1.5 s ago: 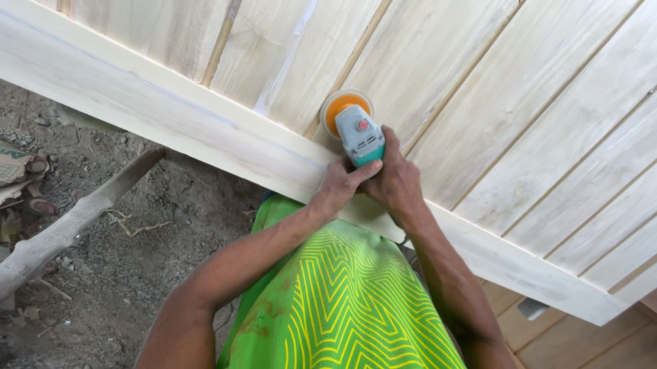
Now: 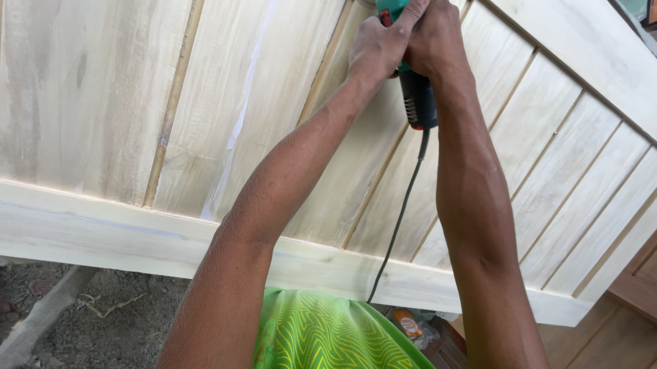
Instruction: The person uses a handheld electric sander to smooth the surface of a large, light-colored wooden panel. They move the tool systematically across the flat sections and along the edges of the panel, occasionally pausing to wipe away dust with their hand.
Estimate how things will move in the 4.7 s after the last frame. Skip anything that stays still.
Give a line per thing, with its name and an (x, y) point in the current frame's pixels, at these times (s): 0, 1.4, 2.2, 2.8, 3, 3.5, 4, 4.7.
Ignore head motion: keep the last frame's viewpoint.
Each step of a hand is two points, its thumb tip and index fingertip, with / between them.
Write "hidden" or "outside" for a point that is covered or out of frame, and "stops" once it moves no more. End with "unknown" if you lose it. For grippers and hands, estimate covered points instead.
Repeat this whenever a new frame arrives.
teal and gray corded sander with orange disc: (402, 36) (381, 161) (423, 22) (392, 12) (415, 34) (423, 124) (351, 258) (326, 301)
left hand: outside/(407, 43) (400, 177)/(392, 166) (454, 15)/(429, 48) (414, 15)/(395, 38) (436, 36)/(413, 58) (438, 133)/(413, 132) (362, 278)/(356, 257) (335, 323)/(335, 302)
right hand: (393, 24)/(411, 12) (377, 191)/(403, 142) (412, 38)/(447, 6) (377, 36)/(415, 5) (400, 49)/(437, 23) (409, 139)/(446, 110) (344, 277)/(372, 243) (320, 324)/(346, 287)

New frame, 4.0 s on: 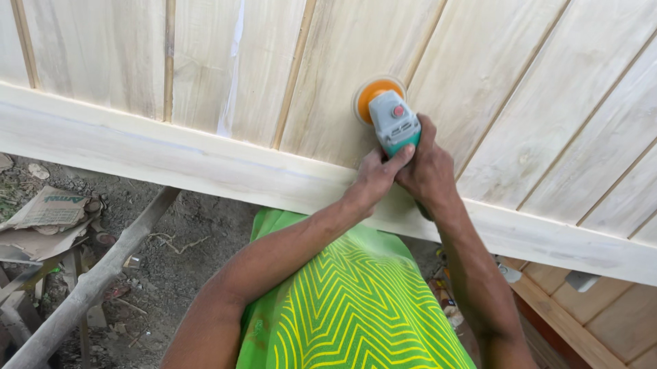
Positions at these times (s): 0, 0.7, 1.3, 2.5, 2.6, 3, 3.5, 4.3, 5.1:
teal and gray corded sander with orange disc: (398, 133) (369, 181) (333, 168) (422, 23) outside outside outside outside (363, 161)
left hand: (409, 146)/(405, 141) (377, 196)/(379, 189) (340, 181)/(347, 175) (439, 27)/(424, 43) outside/(440, 18) outside outside outside (371, 178)/(377, 165)
right hand: (390, 155)/(423, 113) (361, 206)/(391, 165) (335, 198)/(354, 149) (416, 40)/outside (428, 13)/outside outside outside outside (354, 190)/(384, 142)

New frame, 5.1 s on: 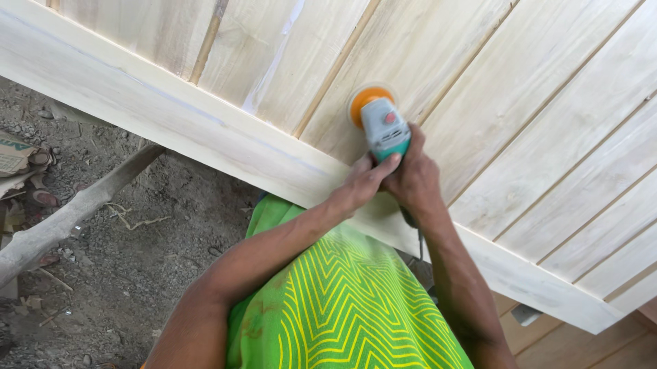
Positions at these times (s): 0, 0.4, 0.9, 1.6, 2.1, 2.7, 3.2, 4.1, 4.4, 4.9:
teal and gray corded sander with orange disc: (388, 139) (351, 153) (420, 77) outside outside (380, 138) (412, 87) outside outside outside
left hand: (396, 155)/(396, 148) (360, 168)/(362, 159) (430, 93)/(426, 93) outside outside/(466, 3) (389, 155)/(387, 143) (424, 104)/(418, 100) outside outside outside
right hand: (374, 167)/(414, 123) (349, 182)/(375, 133) (413, 103)/(449, 58) outside outside (372, 166)/(406, 120) (407, 114)/(442, 68) outside outside outside

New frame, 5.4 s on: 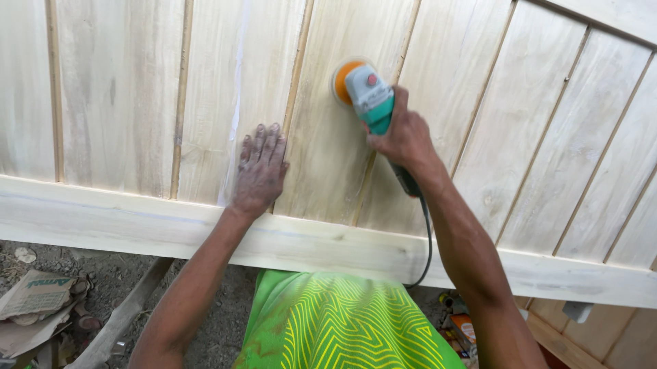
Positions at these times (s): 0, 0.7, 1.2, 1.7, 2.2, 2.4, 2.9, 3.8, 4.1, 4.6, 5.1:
teal and gray corded sander with orange disc: (376, 109) (335, 223) (362, 234) (327, 241) (292, 242) (296, 246) (387, 232) (516, 245) (518, 236) (504, 240) (388, 208)
left hand: (288, 164)/(281, 135) (252, 192)/(244, 167) (267, 206)/(258, 178) (237, 188)/(224, 163) (200, 193)/(190, 168) (205, 195)/(190, 168) (311, 232)/(309, 187) (401, 31)/outside (395, 7)/outside (430, 111)/(427, 60) (349, 242)/(352, 220)
right hand: (369, 131)/(395, 88) (340, 248)/(348, 202) (359, 257)/(377, 218) (329, 263)/(342, 222) (299, 267)/(308, 223) (302, 270)/(310, 226) (371, 249)/(403, 217) (535, 250)/(512, 227) (540, 244)/(518, 214) (518, 247)/(496, 218) (365, 223)/(402, 182)

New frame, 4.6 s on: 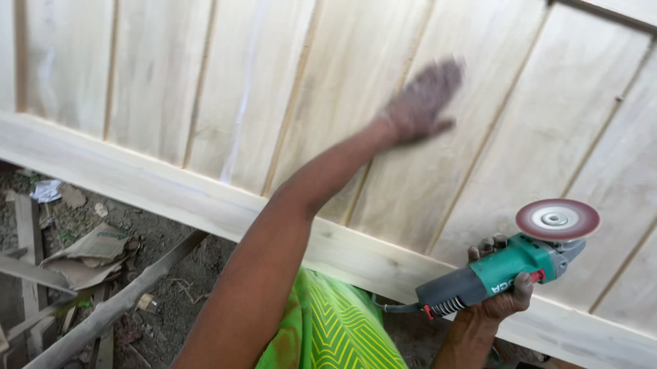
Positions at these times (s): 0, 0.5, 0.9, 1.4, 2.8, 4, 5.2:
teal and gray corded sander with orange disc: (511, 266) (388, 210) (328, 230) (325, 238) (303, 226) (277, 215) (311, 230)
left hand: (455, 121)/(458, 68) (347, 237)/(356, 217) (292, 289)/(301, 233) (288, 287)/(307, 241) (304, 252)/(316, 237) (276, 238)/(288, 227) (309, 256)/(320, 243)
right hand: (524, 276)/(509, 243) (363, 221)/(406, 187) (331, 244)/(323, 210) (320, 251)/(323, 218) (298, 244)/(316, 211) (275, 233)/(288, 195) (298, 248)/(323, 214)

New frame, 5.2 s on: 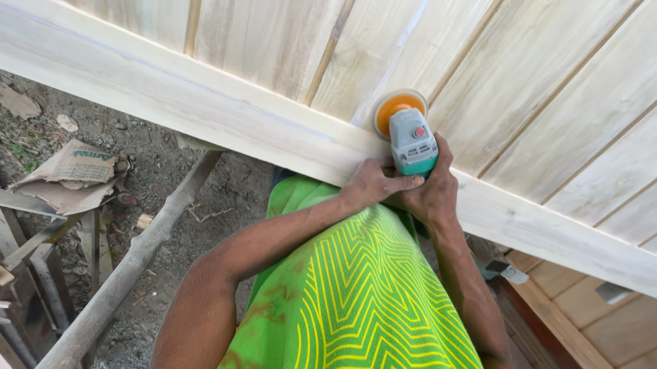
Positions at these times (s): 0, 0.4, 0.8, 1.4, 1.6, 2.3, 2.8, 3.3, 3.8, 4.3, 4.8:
teal and gray corded sander with orange disc: (415, 154) (396, 137) (373, 110) (405, 30) outside outside outside outside outside outside outside
left hand: (417, 184)/(412, 170) (401, 164)/(398, 153) (382, 137)/(382, 127) (417, 57)/(413, 59) (434, 19)/(426, 31) outside outside outside outside outside outside
right hand: (395, 175)/(440, 135) (389, 160)/(422, 113) (375, 137)/(397, 81) (401, 62)/outside (418, 27)/outside outside outside outside outside outside outside

